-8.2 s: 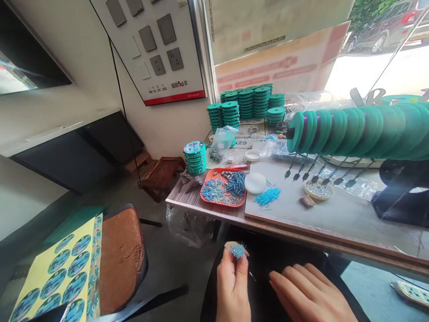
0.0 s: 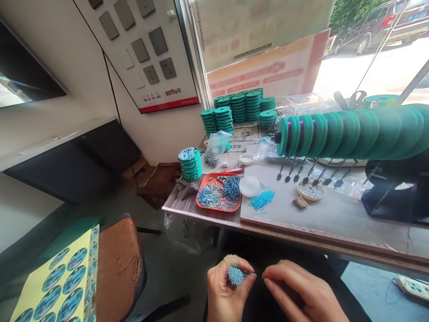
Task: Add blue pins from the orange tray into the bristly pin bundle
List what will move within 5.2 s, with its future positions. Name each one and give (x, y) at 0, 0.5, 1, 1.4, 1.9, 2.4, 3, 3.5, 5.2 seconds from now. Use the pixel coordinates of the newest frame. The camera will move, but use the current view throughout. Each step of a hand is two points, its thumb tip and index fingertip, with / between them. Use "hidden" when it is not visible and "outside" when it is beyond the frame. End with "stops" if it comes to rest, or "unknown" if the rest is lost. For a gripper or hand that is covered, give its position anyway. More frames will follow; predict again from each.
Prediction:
bristly blue pin bundle: (235, 276) (234, 280) (234, 281) (236, 282) (239, 285) (240, 287) (240, 286) (241, 287) hidden
right hand: (270, 283)/(267, 288) (266, 282)/(266, 292) (266, 282)/(268, 294) (267, 282)/(267, 293) (270, 282)/(269, 297) (268, 284)/(270, 297) (268, 282)/(269, 294) (268, 282)/(269, 295) outside

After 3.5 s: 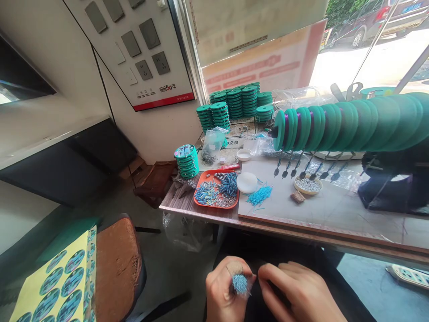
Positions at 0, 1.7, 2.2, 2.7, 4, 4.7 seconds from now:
bristly blue pin bundle: (239, 284) hidden hidden (257, 275) (254, 286) (263, 314)
small blue pin: hidden hidden hidden (279, 296) (282, 313) outside
right hand: (267, 278)/(267, 291) outside unknown

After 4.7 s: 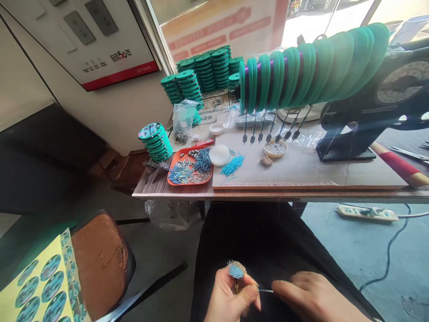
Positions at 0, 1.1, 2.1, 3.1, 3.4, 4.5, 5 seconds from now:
bristly blue pin bundle: (236, 271) (239, 287) (250, 300) (246, 293) (250, 299) (242, 287) (208, 254)
small blue pin: (258, 289) (255, 291) (260, 302) (260, 299) (263, 302) (261, 287) hidden
thin metal needle tool: (267, 291) (265, 292) (268, 303) (271, 300) (272, 303) (270, 292) (270, 264)
left hand: (260, 284)/(250, 287) (259, 288)/(248, 298) (257, 300)/(251, 313) (258, 293)/(249, 308) (262, 297)/(251, 311) (261, 290)/(253, 299) (231, 250)/(229, 254)
right hand: (280, 290)/(284, 306) (281, 293)/(285, 308) (289, 305)/(288, 318) (281, 302)/(297, 314) (280, 301)/(295, 316) (276, 295)/(288, 311) (278, 271)/(271, 276)

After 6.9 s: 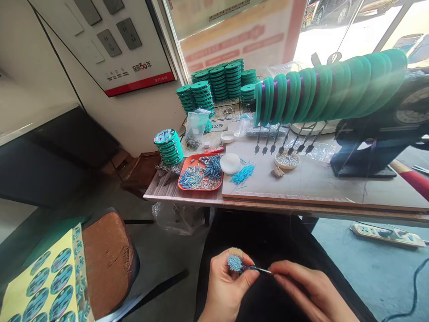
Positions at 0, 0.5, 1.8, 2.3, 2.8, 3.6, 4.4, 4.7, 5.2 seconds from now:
bristly blue pin bundle: (235, 263) (233, 261) hidden hidden (216, 250) (205, 259) (212, 265) (217, 267) (222, 268)
small blue pin: (253, 267) (257, 271) hidden hidden (242, 256) (230, 266) (238, 269) (243, 270) (247, 271)
right hand: (277, 279)/(266, 275) (273, 276)/(266, 283) outside (396, 183)/(388, 181) (309, 202)/(302, 211) (250, 270)/(251, 278) (257, 265)/(251, 273) (254, 267)/(240, 264) (259, 268)/(257, 277)

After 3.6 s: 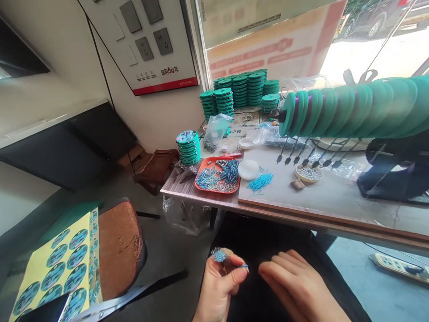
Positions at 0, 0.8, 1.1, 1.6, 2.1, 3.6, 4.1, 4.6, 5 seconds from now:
bristly blue pin bundle: (219, 256) (227, 262) (232, 265) (237, 267) (238, 266) (242, 270) (243, 265) (237, 262) (241, 267)
small blue pin: (245, 267) (253, 270) (259, 272) (263, 273) (266, 275) (270, 279) (269, 277) (260, 269) (262, 273)
left hand: (246, 268)/(239, 264) (254, 274)/(247, 270) (260, 275)/(252, 272) (265, 277)/(259, 274) (268, 279)/(262, 275) (274, 284)/(267, 280) (278, 285)/(268, 277) (264, 272)/(260, 268) (266, 274)/(261, 272)
right hand: (266, 273)/(267, 281) (275, 269)/(267, 276) (272, 270)/(257, 265) (276, 272)/(275, 280) (280, 274)/(280, 283) (284, 279)/(283, 286) (281, 278)/(282, 288) (285, 271)/(287, 282) (283, 271)/(283, 280)

